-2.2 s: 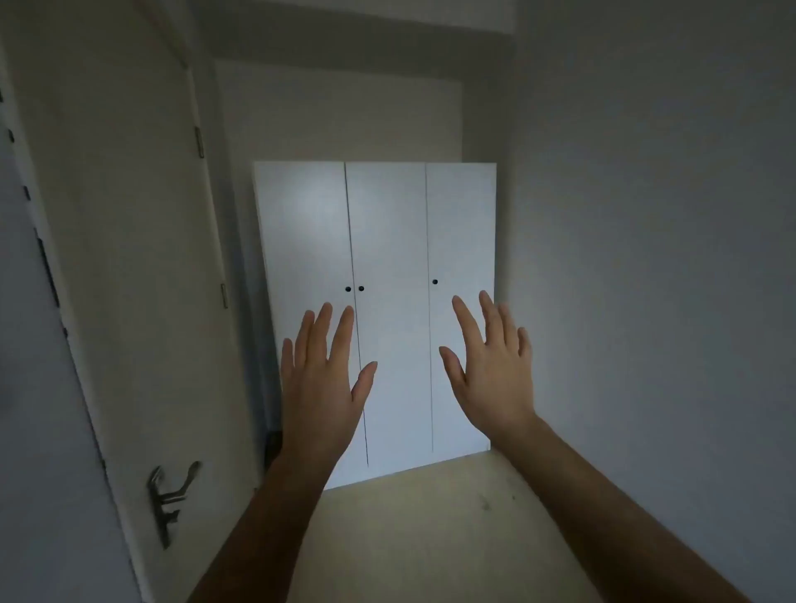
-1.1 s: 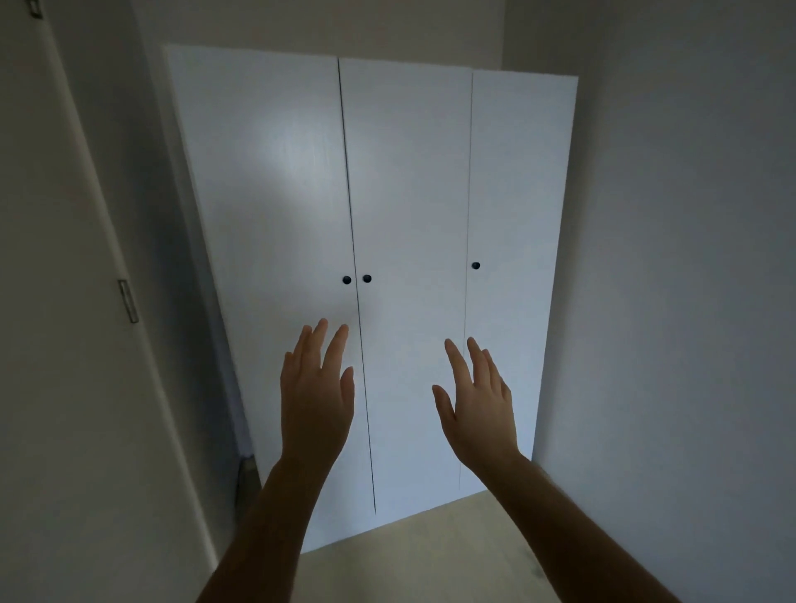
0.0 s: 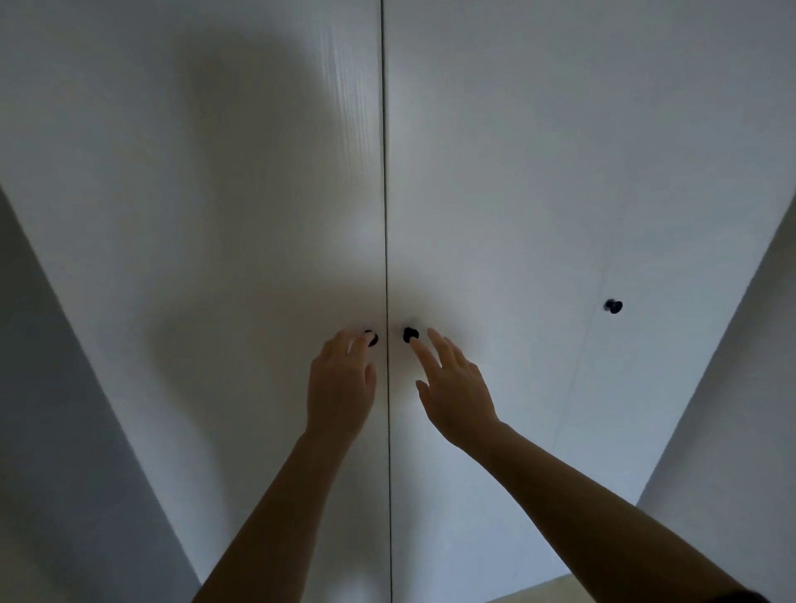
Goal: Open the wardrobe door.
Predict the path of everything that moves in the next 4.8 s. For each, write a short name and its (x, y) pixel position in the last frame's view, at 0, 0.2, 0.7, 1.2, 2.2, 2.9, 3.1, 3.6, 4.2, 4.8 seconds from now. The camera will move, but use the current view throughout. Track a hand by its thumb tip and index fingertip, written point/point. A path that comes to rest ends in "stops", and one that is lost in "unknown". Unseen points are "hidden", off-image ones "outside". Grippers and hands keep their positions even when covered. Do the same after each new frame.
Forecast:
white wardrobe door with black knob: (230, 317) (230, 317) (231, 334) (249, 364) outside outside outside outside stops
white wardrobe door with black knob: (491, 317) (491, 317) (491, 317) (491, 317) (491, 317) (491, 317) (491, 317) (491, 317) (499, 303) (509, 334)
left hand: (365, 364)/(365, 337) (368, 349)/(366, 331) (375, 334)/(373, 336) (374, 336)/(331, 295) outside outside unknown
right hand: (417, 382)/(415, 337) (415, 363)/(407, 329) (421, 365)/(403, 320) (392, 405)/(379, 409) outside outside outside (382, 401)/(387, 364) (415, 337)/(402, 335) (519, 366)/(510, 341)

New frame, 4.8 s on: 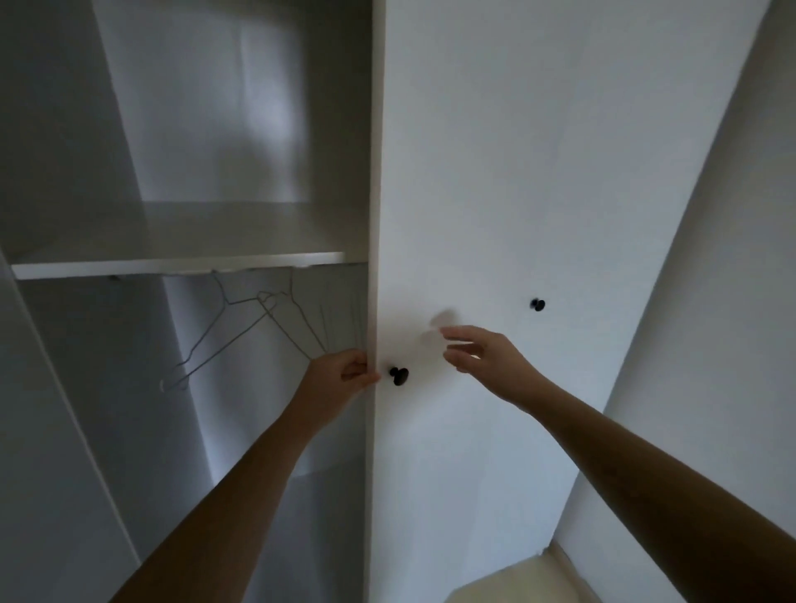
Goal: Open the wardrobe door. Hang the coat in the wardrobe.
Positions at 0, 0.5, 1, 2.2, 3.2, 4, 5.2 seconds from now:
white wardrobe door with black knob: (448, 329) (530, 359) (620, 327) (758, 513) hidden hidden hidden
left hand: (377, 375)/(378, 373) (563, 453)/(556, 435) (774, 443)/(682, 341) outside unknown
right hand: (443, 352)/(437, 331) (550, 332)/(590, 262) (781, 346)/(765, 330) outside unknown

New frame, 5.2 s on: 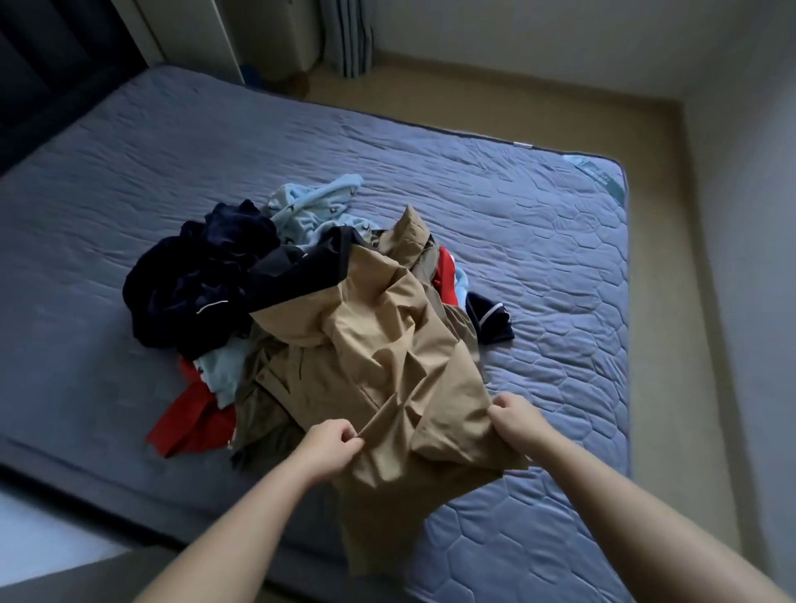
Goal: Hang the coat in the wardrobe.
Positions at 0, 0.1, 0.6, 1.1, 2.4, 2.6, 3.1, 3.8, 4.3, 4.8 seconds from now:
tan and black jacket: (386, 379) (382, 377) (362, 353) (351, 373) (518, 449) (501, 420) (533, 398) (665, 347) (675, 267) (548, 271)
left hand: (362, 435)/(357, 447) (352, 414)/(348, 413) (293, 308)/(272, 267) (358, 378)/(352, 376) (443, 255)/(481, 278) (499, 17)/(530, 33) unknown
right hand: (491, 407)/(486, 416) (477, 395)/(475, 384) (384, 356)/(387, 334) (351, 329)/(352, 330) (795, 332)/(727, 340) outside/(780, 258) unknown

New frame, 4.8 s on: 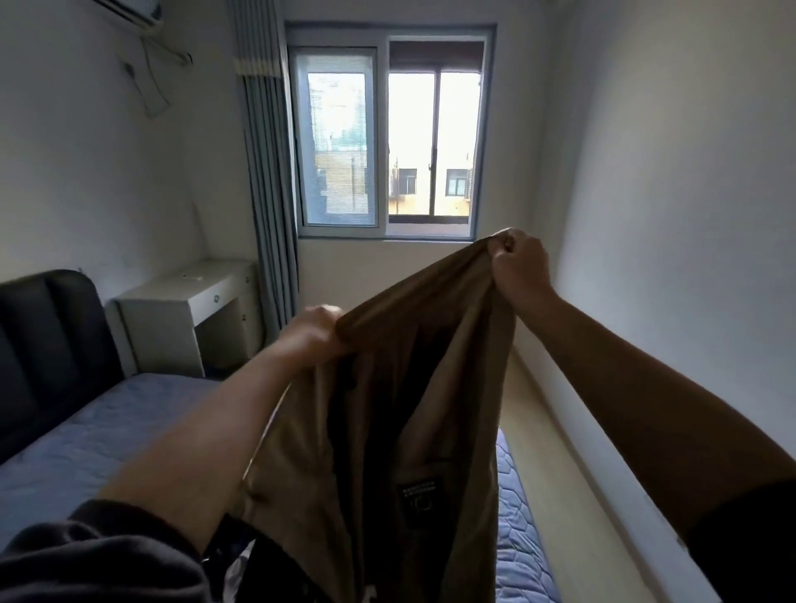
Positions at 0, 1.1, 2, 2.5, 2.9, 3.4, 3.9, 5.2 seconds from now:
tan and black jacket: (392, 448) (408, 440) (355, 579) (355, 579) (360, 585) (362, 582) (365, 585) (368, 590)
left hand: (357, 342)/(340, 339) (329, 265)/(350, 266) (334, 548)/(339, 550) outside outside outside outside outside
right hand: (498, 242)/(490, 240) (479, 241)/(471, 241) (398, 557)/(403, 541) outside outside outside outside outside

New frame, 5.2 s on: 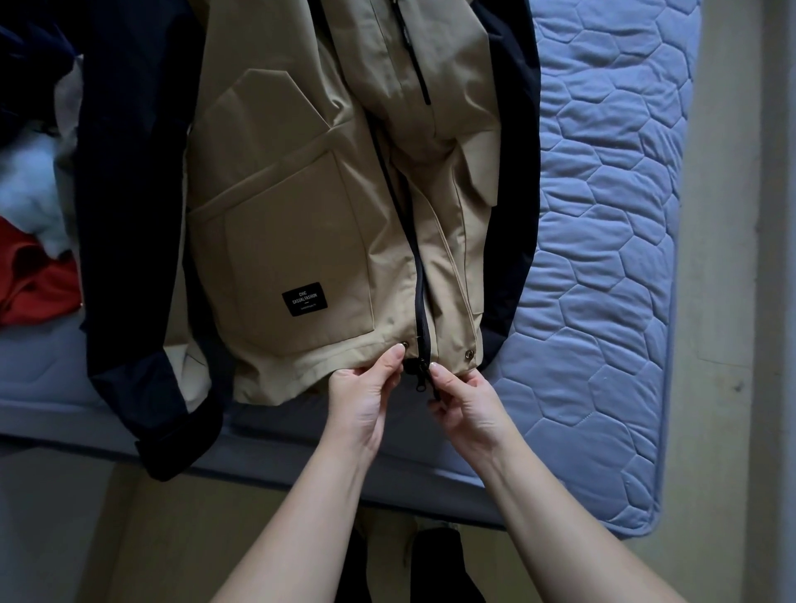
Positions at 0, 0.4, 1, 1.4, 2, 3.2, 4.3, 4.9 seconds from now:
left hand: (406, 353)/(405, 350) (410, 354)/(407, 345) (409, 343)/(409, 337) (410, 337)/(409, 331) (412, 341)/(408, 334) (417, 337)/(418, 338) (414, 354)/(415, 379) (410, 360)/(407, 391)
right hand: (425, 368)/(426, 357) (426, 367)/(434, 358) (434, 356)/(439, 348) (435, 359)/(439, 349) (436, 352)/(450, 346) (442, 351)/(448, 342) (431, 351)/(431, 347) (440, 358)/(438, 377)

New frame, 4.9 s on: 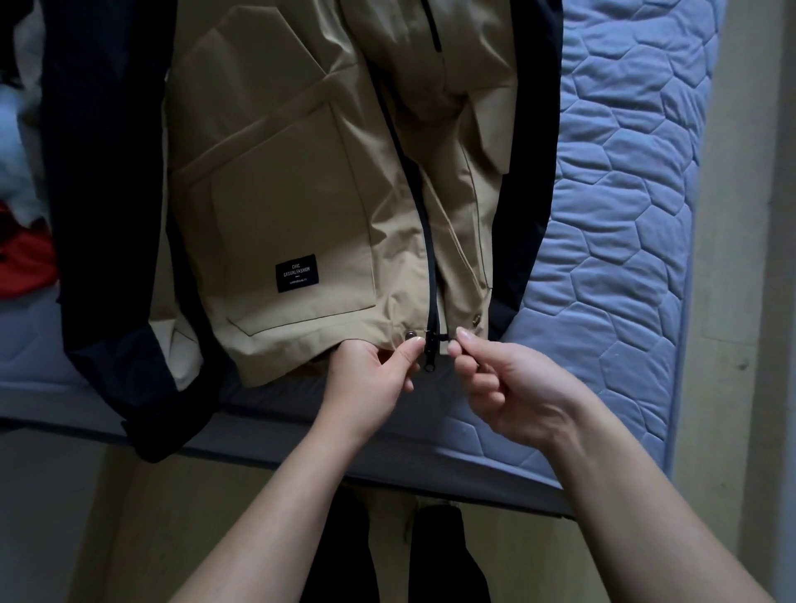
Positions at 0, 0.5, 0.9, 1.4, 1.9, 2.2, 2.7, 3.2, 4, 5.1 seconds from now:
tan and black jacket: (336, 124) (333, 123) (329, 121) (335, 116) (322, 107) (322, 111) (316, 109) (321, 109) (329, 115) (326, 118)
left hand: (417, 335)/(414, 368) (405, 370)/(399, 416) (399, 348)/(407, 392) (428, 291)/(401, 301) (419, 314)/(384, 328) (418, 330)/(389, 337) (424, 339)/(398, 342) (414, 246)/(380, 234) (393, 267)/(394, 285) (424, 274)/(400, 293)
right hand: (450, 331)/(448, 352) (443, 257)/(429, 263) (416, 268)/(408, 285) (434, 262)/(420, 275) (429, 211)/(420, 234) (407, 210)/(420, 222) (402, 202)/(424, 215) (461, 218)/(445, 212) (486, 188)/(489, 173) (418, 234)/(420, 242)

